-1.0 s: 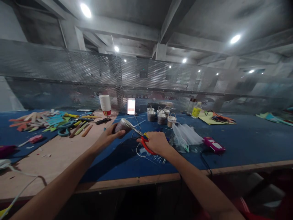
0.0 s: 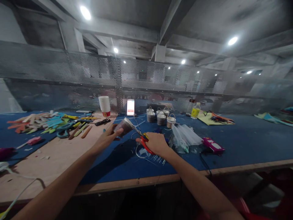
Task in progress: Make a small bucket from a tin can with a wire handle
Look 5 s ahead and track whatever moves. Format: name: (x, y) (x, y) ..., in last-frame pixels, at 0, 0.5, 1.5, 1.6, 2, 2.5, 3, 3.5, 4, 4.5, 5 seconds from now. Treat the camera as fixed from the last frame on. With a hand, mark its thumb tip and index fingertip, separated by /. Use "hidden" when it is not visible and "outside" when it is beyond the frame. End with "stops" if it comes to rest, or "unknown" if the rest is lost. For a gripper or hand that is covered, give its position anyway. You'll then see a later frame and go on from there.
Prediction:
long coiled white rim strip: (138, 152) (138, 151) (137, 151) (137, 151) (137, 150) (136, 149) (136, 149) (136, 149) (135, 147) stops
right hand: (137, 139)/(146, 139) (137, 139)/(145, 141) (135, 140)/(144, 144) (135, 140)/(143, 145) (136, 139)/(145, 142) (136, 138)/(144, 143) (138, 138)/(144, 142) stops

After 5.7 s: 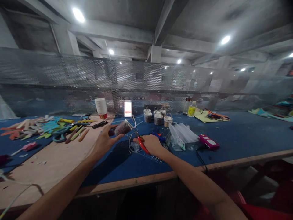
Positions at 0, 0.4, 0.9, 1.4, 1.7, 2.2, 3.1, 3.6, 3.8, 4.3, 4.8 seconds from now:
long coiled white rim strip: (131, 144) (130, 142) (128, 141) (126, 141) (125, 141) (124, 141) (122, 140) (121, 139) (121, 139) (127, 132) (133, 126)

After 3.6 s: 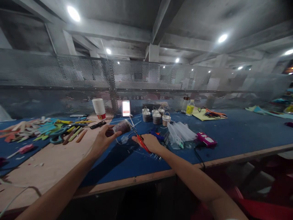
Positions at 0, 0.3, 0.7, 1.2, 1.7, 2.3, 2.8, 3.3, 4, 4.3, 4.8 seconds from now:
long coiled white rim strip: (119, 139) (119, 139) (125, 132) (131, 125) (133, 133) stops
right hand: (140, 139)/(141, 142) (140, 139)/(141, 142) (139, 139)/(141, 142) (135, 137)/(141, 143) stops

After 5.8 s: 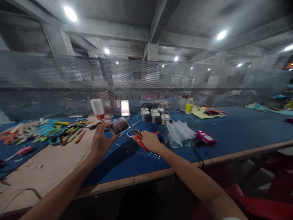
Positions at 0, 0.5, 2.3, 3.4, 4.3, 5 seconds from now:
small brown cup-shaped can: (119, 126) (120, 126) (103, 133) (126, 127) (117, 125) (123, 133)
scissors with red and yellow handles: (138, 136) (138, 136) (63, 159) stops
short curved white rim strip: hidden hidden hidden (131, 139) (143, 137) (137, 146)
left hand: (119, 133)/(113, 124) (119, 133)/(113, 124) (108, 130)/(118, 132) (124, 128)/(129, 126) (114, 125)/(119, 122) (121, 127)/(127, 128)
right hand: (132, 136)/(140, 139) (133, 135)/(140, 140) (95, 126)/(95, 123) (133, 124)/(135, 118) (140, 125)/(137, 126) (130, 130)/(131, 125)

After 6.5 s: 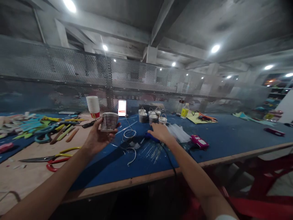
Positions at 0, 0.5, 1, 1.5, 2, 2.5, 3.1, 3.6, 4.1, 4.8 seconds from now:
small brown cup-shaped can: (109, 122) (118, 129) (120, 130) (121, 132) (121, 132) (121, 132) (121, 132) stops
blue hot glue gun: (152, 136) (151, 133) (142, 124) (141, 129) (141, 130) (141, 130) (141, 131) stops
left hand: (105, 119)/(116, 119) (114, 125)/(122, 124) (118, 126)/(124, 127) (121, 129)/(126, 129) (122, 129)/(126, 128) (125, 131)/(126, 128) (123, 131)/(125, 129) (123, 131)/(125, 128) (120, 130)/(125, 130) (118, 129)/(124, 127)
right hand: (148, 131)/(151, 127) (153, 135)/(155, 134) (138, 129)/(139, 132) (137, 135)/(137, 132) (137, 136)/(142, 136) (137, 136)/(144, 137) (138, 136)/(144, 137) (139, 136)/(145, 137) stops

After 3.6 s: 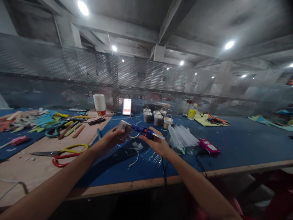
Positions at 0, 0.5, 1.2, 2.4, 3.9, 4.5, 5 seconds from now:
blue hot glue gun: (145, 131) (146, 131) (146, 131) (147, 131) (153, 132) (159, 137) (159, 137)
left hand: (126, 130)/(128, 128) (123, 130)/(128, 129) (121, 128)/(127, 126) (120, 127)/(127, 125) (120, 127)/(125, 125) (124, 130)/(126, 125) (128, 132)/(126, 125)
right hand: (142, 137)/(149, 139) (142, 137)/(149, 138) (142, 137)/(151, 138) (143, 136)/(151, 138) (155, 136)/(158, 132) (134, 133)/(137, 133) (131, 131)/(133, 132)

